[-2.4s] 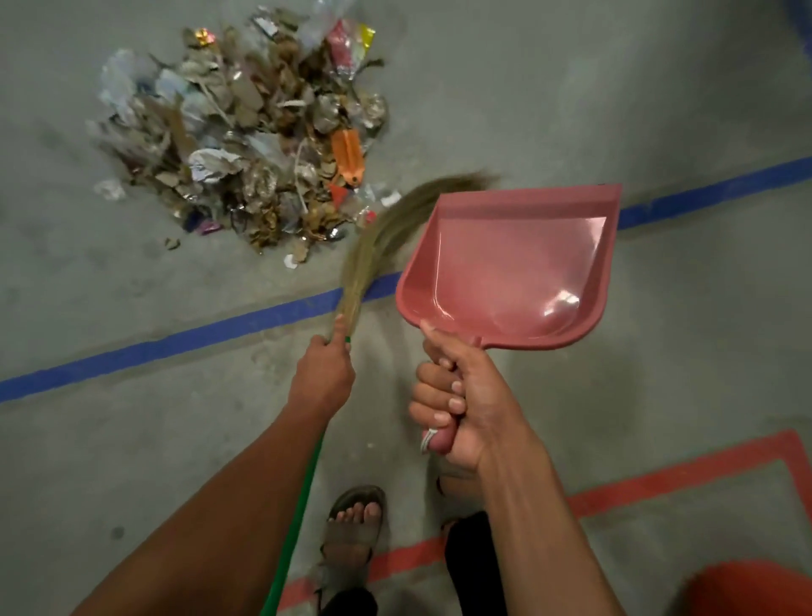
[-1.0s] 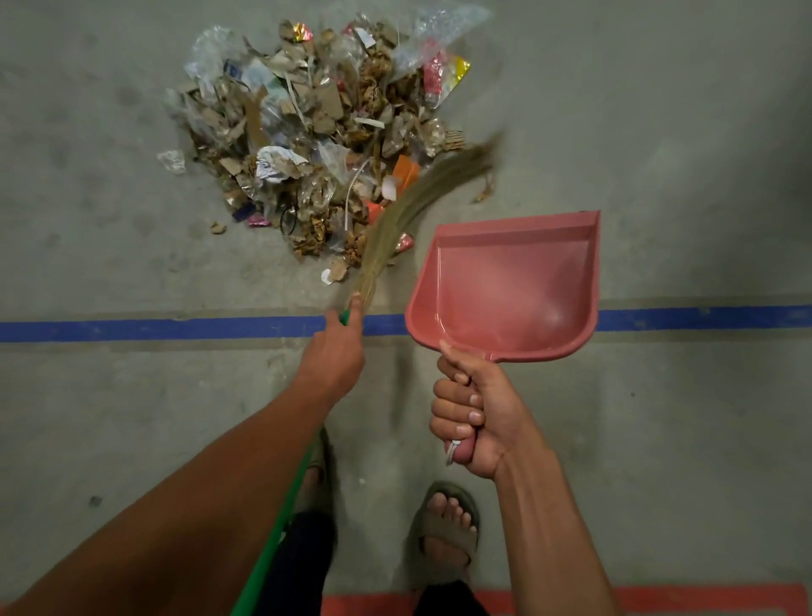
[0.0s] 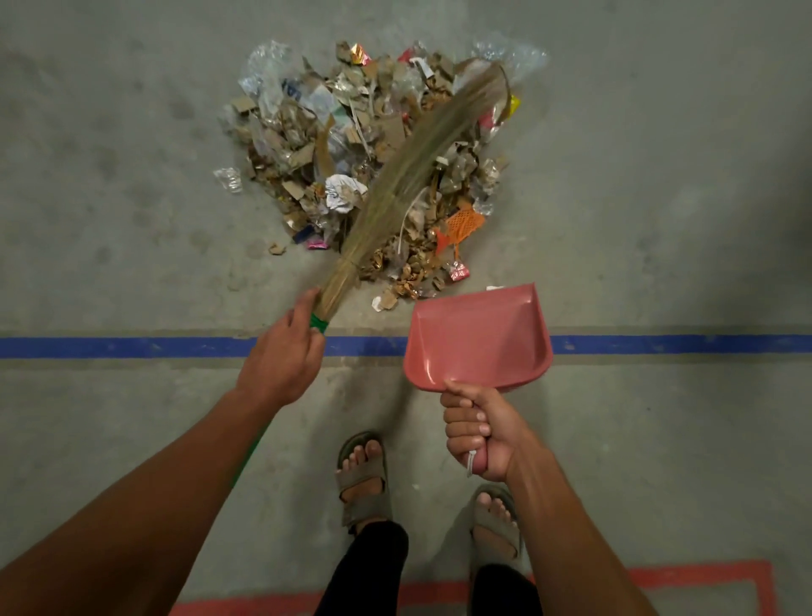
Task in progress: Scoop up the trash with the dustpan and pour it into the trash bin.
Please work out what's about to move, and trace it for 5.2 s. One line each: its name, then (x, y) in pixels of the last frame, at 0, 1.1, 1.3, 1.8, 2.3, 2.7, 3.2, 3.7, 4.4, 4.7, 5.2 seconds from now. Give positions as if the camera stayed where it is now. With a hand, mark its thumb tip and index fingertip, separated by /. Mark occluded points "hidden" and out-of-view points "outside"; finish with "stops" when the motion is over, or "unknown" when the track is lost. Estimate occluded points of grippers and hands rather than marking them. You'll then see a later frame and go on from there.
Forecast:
grass broom with green handle: (327, 305) (398, 204) (407, 199) (393, 229) (394, 213) (397, 260) (402, 265) (423, 308) hidden hidden hidden
pink plastic dustpan: (477, 340) (458, 261) (460, 260) (459, 260) (459, 264) (466, 271) (470, 275) (513, 318) hidden hidden hidden
bunch of brown scraps with orange plastic: (438, 241) (440, 239) (442, 238) (442, 246) (447, 246) (456, 260) (458, 265) (492, 293) outside hidden hidden
left hand: (316, 325)/(312, 287) (390, 214)/(388, 186) (399, 204)/(405, 182) (383, 234)/(392, 211) (387, 219)/(395, 194) (386, 261)/(397, 240) (393, 269)/(404, 250) (401, 323)/(422, 288) unknown
right hand: (441, 384)/(468, 404) (440, 286)/(456, 302) (444, 285)/(460, 301) (441, 288)/(458, 303) (439, 289)/(459, 302) (445, 296)/(464, 309) (446, 299)/(467, 310) (476, 375)/(510, 389) unknown

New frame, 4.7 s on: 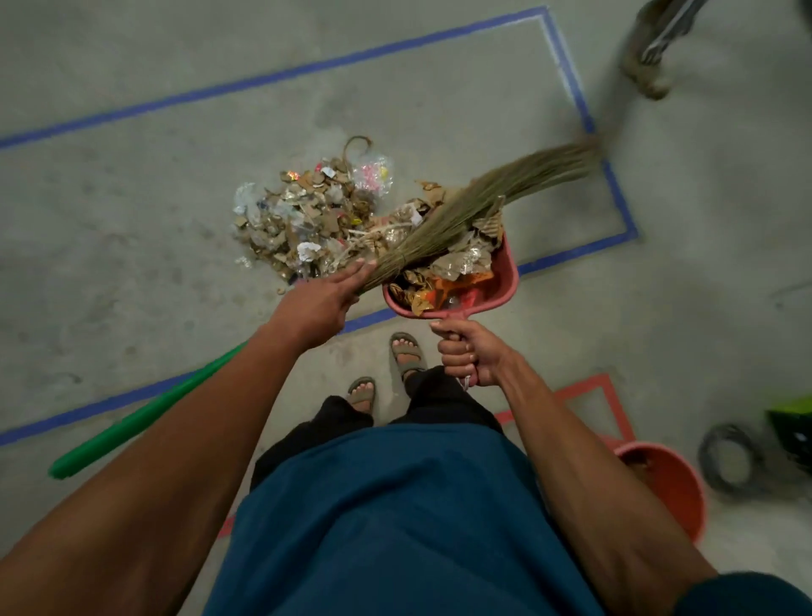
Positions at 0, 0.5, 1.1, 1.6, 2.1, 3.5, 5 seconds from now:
grass broom with green handle: (377, 274) (445, 352) (610, 519) (695, 608) (755, 554) (660, 475) hidden
pink plastic dustpan: (454, 279) (511, 405) (652, 612) outside outside (663, 533) hidden
bunch of brown scraps with orange plastic: (444, 254) (510, 341) (619, 508) (658, 584) (679, 568) (623, 495) (636, 490)
left hand: (354, 294)/(378, 256) (412, 353)/(455, 333) (583, 501)/(642, 517) (668, 585)/(724, 614) (734, 536)/(775, 563) (645, 463)/(669, 473) unknown
right hand: (429, 329)/(461, 337) (464, 435)/(484, 465) (579, 604)/outside outside (706, 606)/outside (633, 498)/(635, 504) unknown

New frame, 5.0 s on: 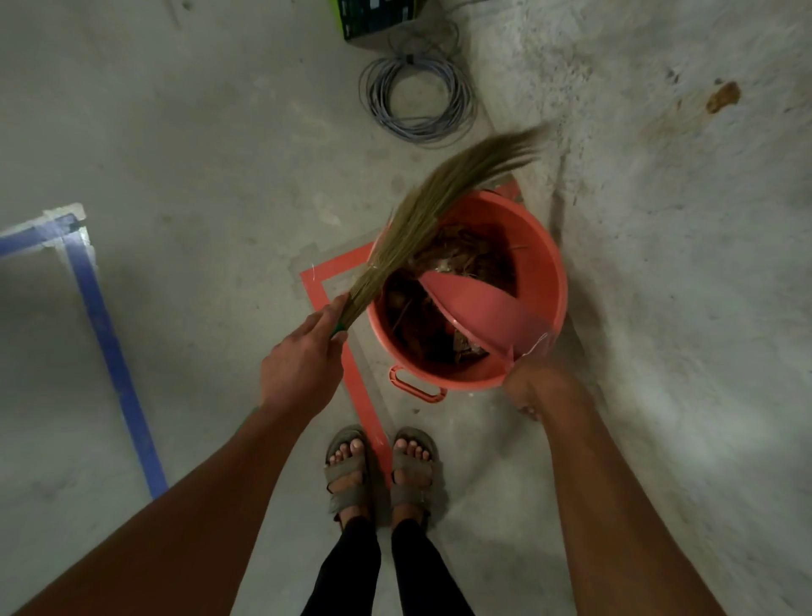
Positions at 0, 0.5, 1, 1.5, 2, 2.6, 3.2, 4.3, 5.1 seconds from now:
grass broom with green handle: hidden (334, 293) (334, 299) (341, 301) (331, 332) (370, 513) (392, 557) outside outside
pink plastic dustpan: hidden (464, 279) (465, 308) (466, 333) (463, 331) (488, 465) (456, 585) outside outside

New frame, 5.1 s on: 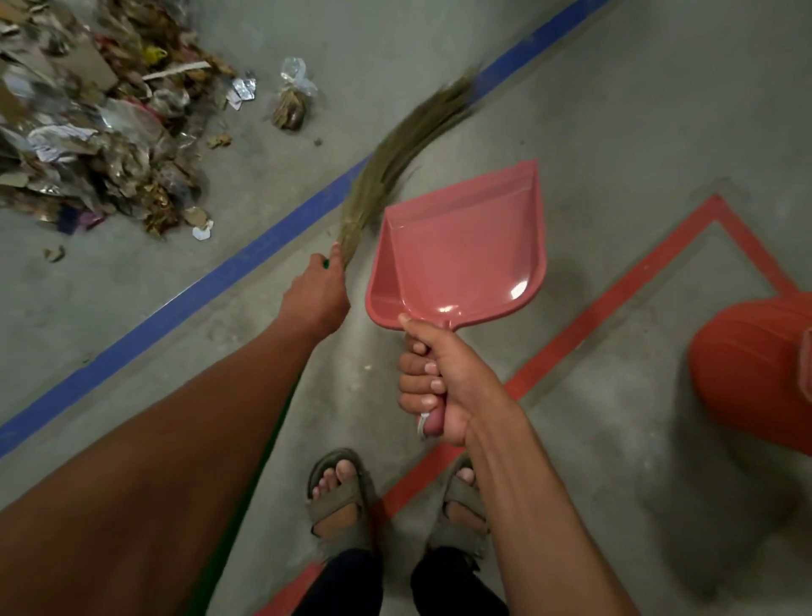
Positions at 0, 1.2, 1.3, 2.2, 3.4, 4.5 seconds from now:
grass broom with green handle: (345, 248) (479, 393) (503, 416) (456, 307) (227, 180) (195, 118)
pink plastic dustpan: (459, 251) (687, 308) (736, 349) (672, 320) outside outside
left hand: (337, 281)/(332, 240) (453, 422)/(463, 383) (475, 440)/(482, 405) (449, 339)/(440, 304) (237, 229)/(217, 181) (213, 172)/(188, 132)
right hand: (400, 320)/(423, 349) (571, 349)/(584, 387) (609, 379)/(624, 416) (579, 367)/(603, 404) (246, 107)/(284, 143) (171, 25)/(198, 30)

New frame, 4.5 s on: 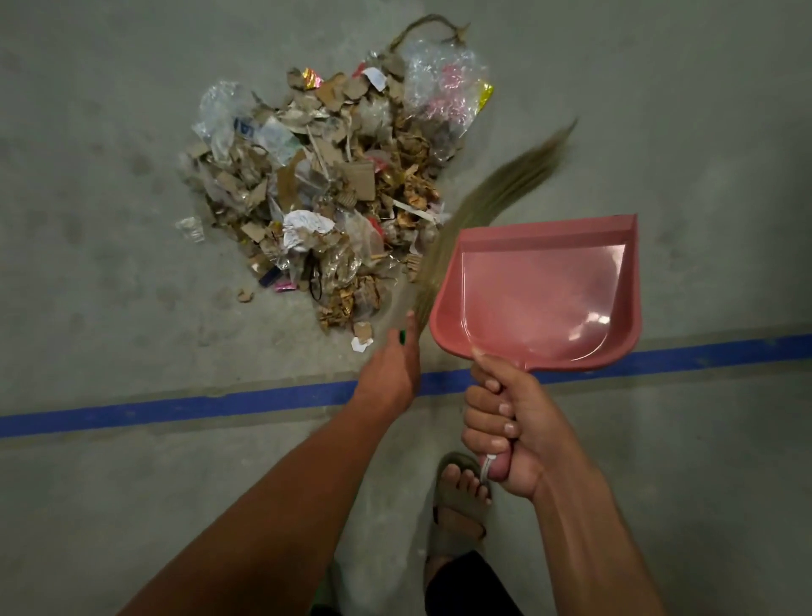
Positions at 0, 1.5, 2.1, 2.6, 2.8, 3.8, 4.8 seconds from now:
grass broom with green handle: (421, 307) (239, 255) (250, 302) (168, 340) (133, 358) (265, 344) (227, 343)
pink plastic dustpan: (539, 295) (328, 246) (326, 322) (296, 360) (290, 355) (333, 378) (363, 379)
pile of cardboard and plastic trash: (330, 191) (337, 156) (304, 198) (190, 234) (190, 234) (324, 209) (383, 191)
left hand: (409, 361)/(409, 314) (222, 283)/(226, 246) (233, 352)/(248, 308) (170, 379)/(149, 328) (137, 384)/(112, 356) (252, 395)/(254, 346) (229, 370)/(215, 336)
right hand: (473, 353)/(495, 385) (300, 321)/(323, 347) (291, 404)/(314, 434) (259, 446)/(283, 482) (259, 441)/(281, 474) (295, 454)/(312, 487) (318, 454)/(340, 488)

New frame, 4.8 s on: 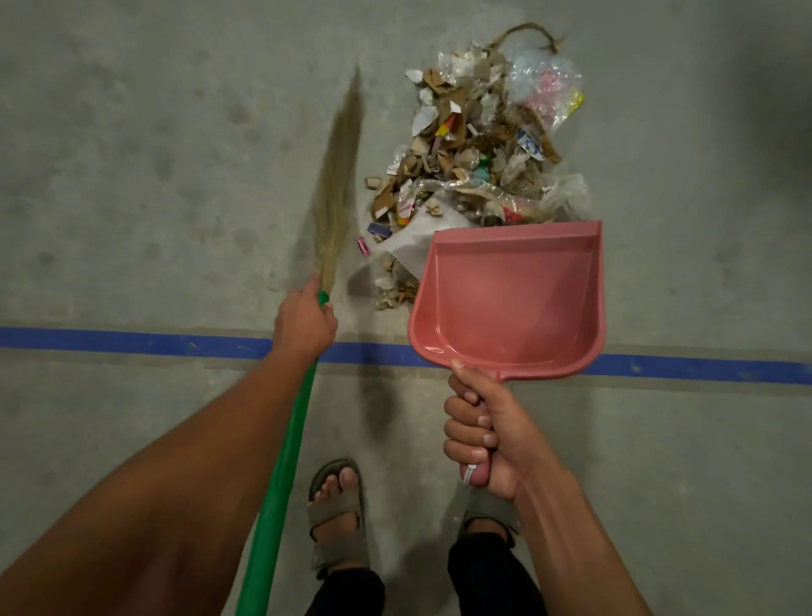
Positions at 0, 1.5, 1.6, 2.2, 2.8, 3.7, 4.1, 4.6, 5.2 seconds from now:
grass broom with green handle: (326, 279) (364, 261) (379, 245) (393, 289) (412, 327) hidden hidden hidden hidden
pink plastic dustpan: (510, 301) (424, 293) (433, 284) (453, 296) (496, 321) hidden hidden hidden hidden
bunch of scraps with white sheet: (422, 241) (431, 248) (435, 247) (447, 263) (481, 274) hidden hidden hidden hidden
left hand: (326, 304)/(314, 271) (360, 278)/(352, 247) (374, 263)/(367, 231) (375, 299)/(387, 273) (391, 347)/(409, 311) unknown
right hand: (454, 366)/(475, 397) (407, 312)/(407, 335) (416, 303)/(418, 325) (422, 327)/(437, 338) (452, 370)/(478, 384) unknown

